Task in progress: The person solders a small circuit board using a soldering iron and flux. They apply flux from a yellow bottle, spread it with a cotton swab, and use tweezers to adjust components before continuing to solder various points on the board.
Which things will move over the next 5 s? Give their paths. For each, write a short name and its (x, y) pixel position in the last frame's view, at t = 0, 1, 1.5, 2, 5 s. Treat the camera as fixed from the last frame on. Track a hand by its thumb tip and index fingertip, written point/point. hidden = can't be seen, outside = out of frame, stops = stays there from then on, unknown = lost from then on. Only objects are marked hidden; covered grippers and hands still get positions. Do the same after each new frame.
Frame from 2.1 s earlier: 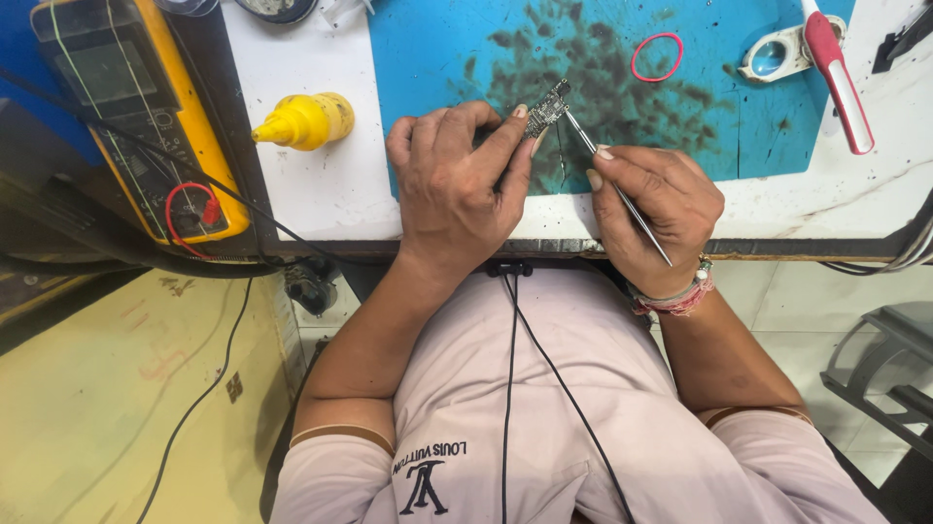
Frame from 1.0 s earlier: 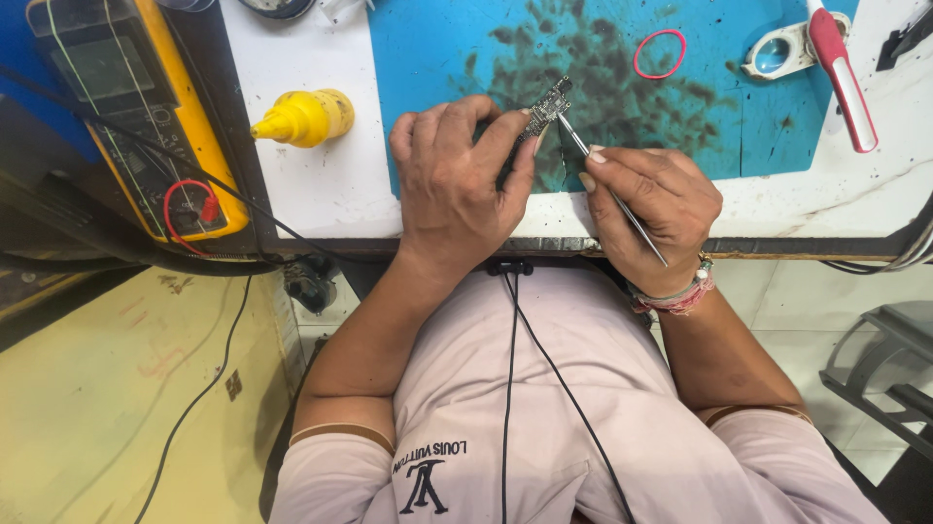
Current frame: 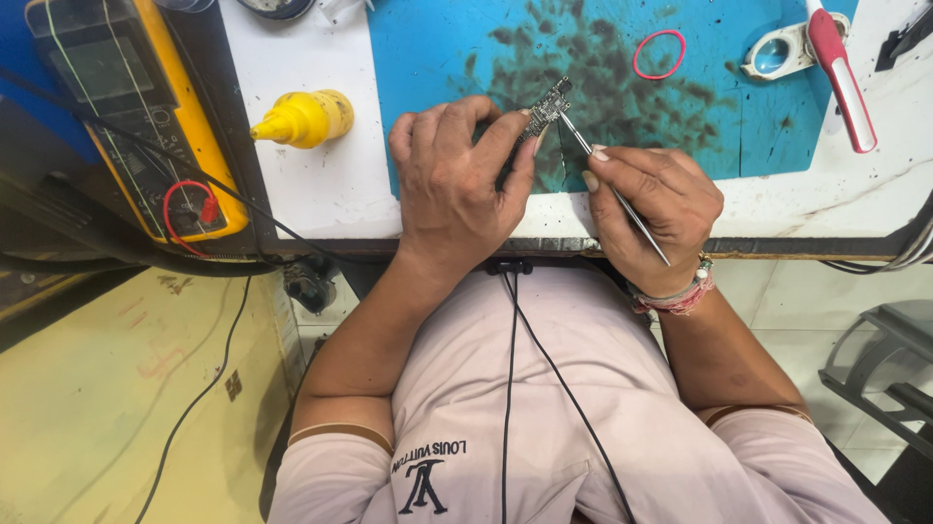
metal tweezers: (615, 189) (617, 189) (619, 188) (646, 167) (727, 36)
left hand: (531, 144)/(521, 115) (530, 142)/(523, 115) (530, 144)/(523, 115) (530, 146)/(522, 117) (532, 391)/(558, 363)
right hand: (594, 173)/(596, 159) (595, 171)/(599, 159) (597, 172)/(601, 159) (627, 155)/(645, 130) unknown

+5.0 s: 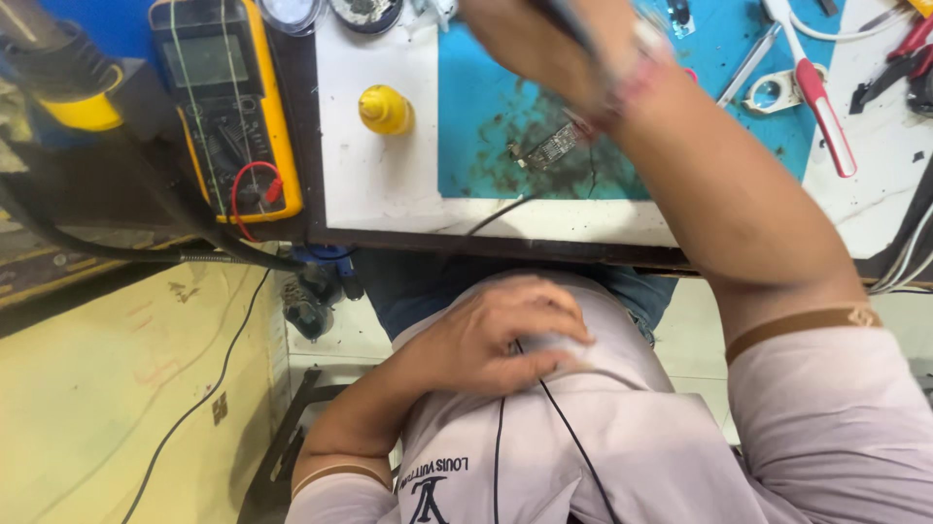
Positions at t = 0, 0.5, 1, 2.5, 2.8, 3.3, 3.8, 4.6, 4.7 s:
soldering iron with dark handle: hidden (686, 218) (657, 231) stops
left hand: (563, 365)/(585, 340) (563, 182)/(558, 164) (564, 177)/(562, 153) stops

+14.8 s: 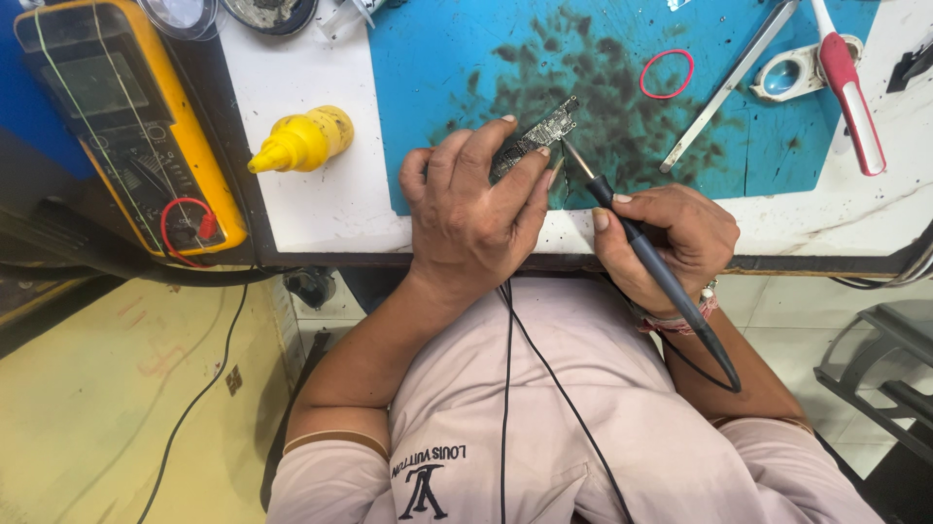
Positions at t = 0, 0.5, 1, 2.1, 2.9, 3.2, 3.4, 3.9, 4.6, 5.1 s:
left hand: (547, 179)/(539, 152) (546, 180)/(537, 153) (546, 180)/(537, 153) (553, 181)/(547, 153) (537, 183)/(532, 138) (538, 181)/(533, 133) stops

